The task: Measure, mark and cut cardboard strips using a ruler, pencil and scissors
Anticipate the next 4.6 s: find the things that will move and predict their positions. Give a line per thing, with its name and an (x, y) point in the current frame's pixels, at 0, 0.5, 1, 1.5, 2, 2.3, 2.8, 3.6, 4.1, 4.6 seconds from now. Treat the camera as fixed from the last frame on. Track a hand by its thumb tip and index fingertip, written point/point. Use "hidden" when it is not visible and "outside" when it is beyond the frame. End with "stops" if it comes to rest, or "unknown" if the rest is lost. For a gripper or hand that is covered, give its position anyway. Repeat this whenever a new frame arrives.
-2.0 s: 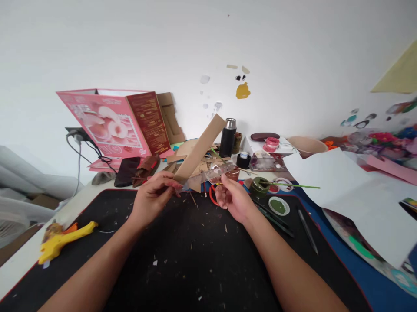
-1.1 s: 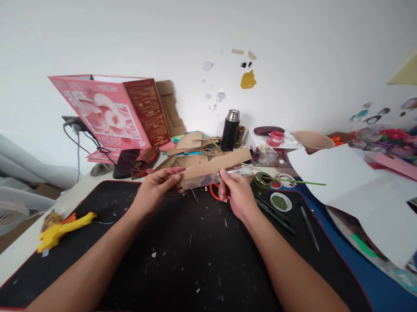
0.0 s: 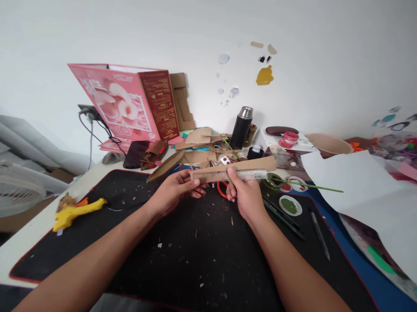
long brown cardboard strip: (233, 169) (227, 169) (228, 172) (227, 171) (223, 168) (220, 167) (220, 168) (219, 168) (212, 170) (207, 168)
clear plastic ruler: (229, 176) (222, 176) (223, 175) (222, 175) (218, 174) (216, 172) (215, 171) (214, 171) (207, 174) (202, 173)
left hand: (203, 181)/(202, 176) (198, 174)/(195, 181) (198, 174)/(195, 181) (198, 176)/(196, 181) (195, 173)/(193, 179) (194, 172)/(190, 178) (195, 173)/(190, 177) (195, 176)/(197, 178) (200, 174)/(198, 177) (194, 171)/(190, 175)
right hand: (229, 166)/(234, 193) (223, 169)/(227, 195) (224, 169)/(233, 198) (223, 169)/(232, 198) (224, 169)/(228, 196) (228, 166)/(231, 192) (227, 166)/(233, 195) (227, 167)/(234, 196) (220, 169)/(227, 199) (224, 169)/(227, 196)

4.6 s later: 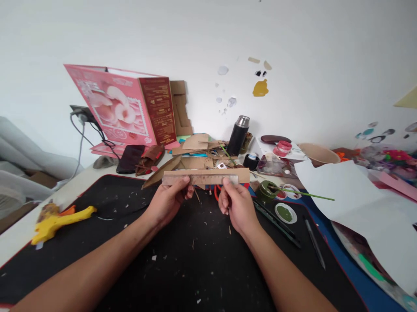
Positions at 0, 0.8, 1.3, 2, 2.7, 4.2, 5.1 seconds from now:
long brown cardboard strip: (207, 175) (208, 176) (206, 176) (206, 176) (202, 179) (182, 167) (180, 164)
clear plastic ruler: (201, 180) (202, 181) (200, 181) (200, 180) (197, 183) (177, 173) (175, 170)
left hand: (193, 178)/(189, 182) (193, 179)/(191, 184) (194, 179)/(190, 184) (196, 181)/(190, 183) (198, 180)/(190, 186) (180, 169)/(172, 171) (176, 166)/(169, 171)
right hand: (224, 176)/(225, 204) (225, 175)/(233, 205) (225, 175)/(232, 206) (224, 175)/(230, 205) (221, 177)/(228, 208) (211, 188)/(208, 189) (206, 187)/(206, 185)

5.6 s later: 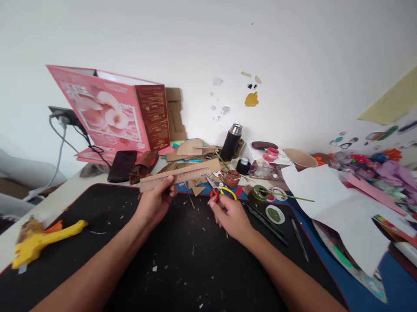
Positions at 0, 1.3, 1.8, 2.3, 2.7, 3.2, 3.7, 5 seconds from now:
long brown cardboard strip: (181, 173) (195, 183) (197, 184) (182, 177) (183, 179) (191, 184) stops
clear plastic ruler: (176, 179) (190, 188) (192, 188) (178, 182) (179, 184) (183, 187) stops
red pencil: (217, 197) (233, 198) (237, 197) (239, 189) (241, 191) (246, 191) stops
left hand: (177, 177)/(169, 181) (187, 185)/(182, 193) (191, 186)/(182, 190) (180, 179)/(171, 186) (182, 181)/(172, 187) (187, 184)/(176, 190) stops
right hand: (211, 203)/(212, 209) (215, 186)/(217, 201) (218, 185)/(222, 207) (229, 178)/(221, 181) (241, 178)/(223, 184) (241, 178)/(225, 186) (238, 178)/(224, 187) (236, 179)/(223, 188)

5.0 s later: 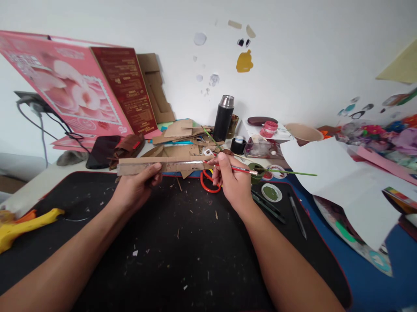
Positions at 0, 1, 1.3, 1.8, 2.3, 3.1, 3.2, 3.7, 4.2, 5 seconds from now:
long brown cardboard strip: (167, 163) (167, 163) (167, 163) (167, 162) (161, 157) (174, 161) (176, 159) (174, 157) (168, 158) (154, 164)
clear plastic ruler: (161, 167) (161, 167) (161, 167) (161, 167) (154, 162) (168, 165) (173, 162) (174, 160) (170, 160) (165, 168)
red pencil: (233, 168) (232, 168) (232, 168) (233, 168) (230, 164) (226, 171) (226, 169) (225, 171) (223, 172) (216, 176)
left hand: (165, 164)/(153, 170) (164, 163)/(152, 171) (165, 164)/(153, 172) (164, 163)/(153, 171) (154, 159)/(143, 169) (156, 161)/(156, 170) (149, 156)/(153, 166) (137, 150)/(140, 161) (137, 152)/(139, 162) (158, 162)/(172, 165)
right hand: (220, 153)/(208, 166) (219, 154)/(207, 167) (219, 154)/(207, 167) (222, 153)/(208, 166) (219, 151)/(212, 163) (205, 158)/(209, 173) (206, 158)/(210, 173) (203, 159)/(208, 175) (203, 160)/(207, 176) (193, 168)/(202, 185)

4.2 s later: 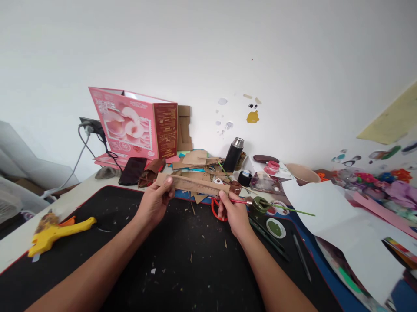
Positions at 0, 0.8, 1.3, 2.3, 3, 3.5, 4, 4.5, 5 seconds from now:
long brown cardboard strip: (194, 185) (182, 188) (178, 188) (173, 192) (163, 187) (173, 194) (169, 190) (167, 189) (169, 192)
clear plastic ruler: (195, 186) (190, 192) (187, 194) (190, 196) (195, 189) (208, 196) (211, 192) (217, 192) (223, 197)
red pencil: (235, 201) (229, 204) (223, 206) (220, 205) (226, 198) (221, 203) (226, 198) (224, 199) (222, 203)
left hand: (175, 178)/(170, 185) (189, 187)/(194, 191) (191, 191)/(189, 192) (194, 193)/(191, 186) (179, 181)/(181, 178) (193, 191)/(193, 188) (190, 191)/(188, 186) (192, 192)/(192, 184) (200, 201)/(198, 193)
right hand: (221, 190)/(220, 203) (212, 195)/(216, 211) (207, 198)/(212, 214) (213, 194)/(215, 209) (224, 187)/(226, 201) (216, 192)/(213, 207) (225, 187)/(222, 200) (223, 188)/(220, 201) (216, 193)/(213, 207)

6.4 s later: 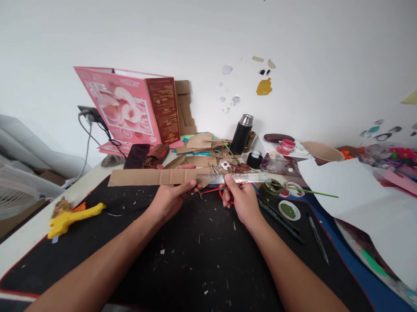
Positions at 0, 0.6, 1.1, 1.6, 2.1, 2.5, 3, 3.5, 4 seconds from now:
long brown cardboard strip: (162, 178) (161, 178) (161, 179) (159, 178) (155, 178) (148, 178) (152, 180) (154, 179) (161, 179)
clear plastic ruler: (232, 179) (232, 178) (232, 179) (231, 179) (228, 180) (220, 175) (218, 178) (220, 182) (214, 191)
red pencil: (223, 188) (223, 189) (223, 189) (222, 190) (218, 191) (213, 202) (226, 190) (231, 194) (239, 190)
left hand: (198, 180)/(193, 167) (199, 181)/(192, 168) (199, 180)/(192, 168) (198, 180)/(191, 169) (196, 179)/(189, 168) (192, 176)/(183, 166) (195, 179)/(187, 169) (197, 182)/(190, 171) (204, 187)/(198, 176)
right hand: (225, 174)/(222, 190) (225, 174)/(221, 190) (224, 174)/(220, 191) (223, 174)/(219, 191) (221, 176)/(215, 192) (216, 181)/(215, 201) (237, 171)/(223, 192) (214, 186)/(209, 200) (226, 175)/(218, 188)

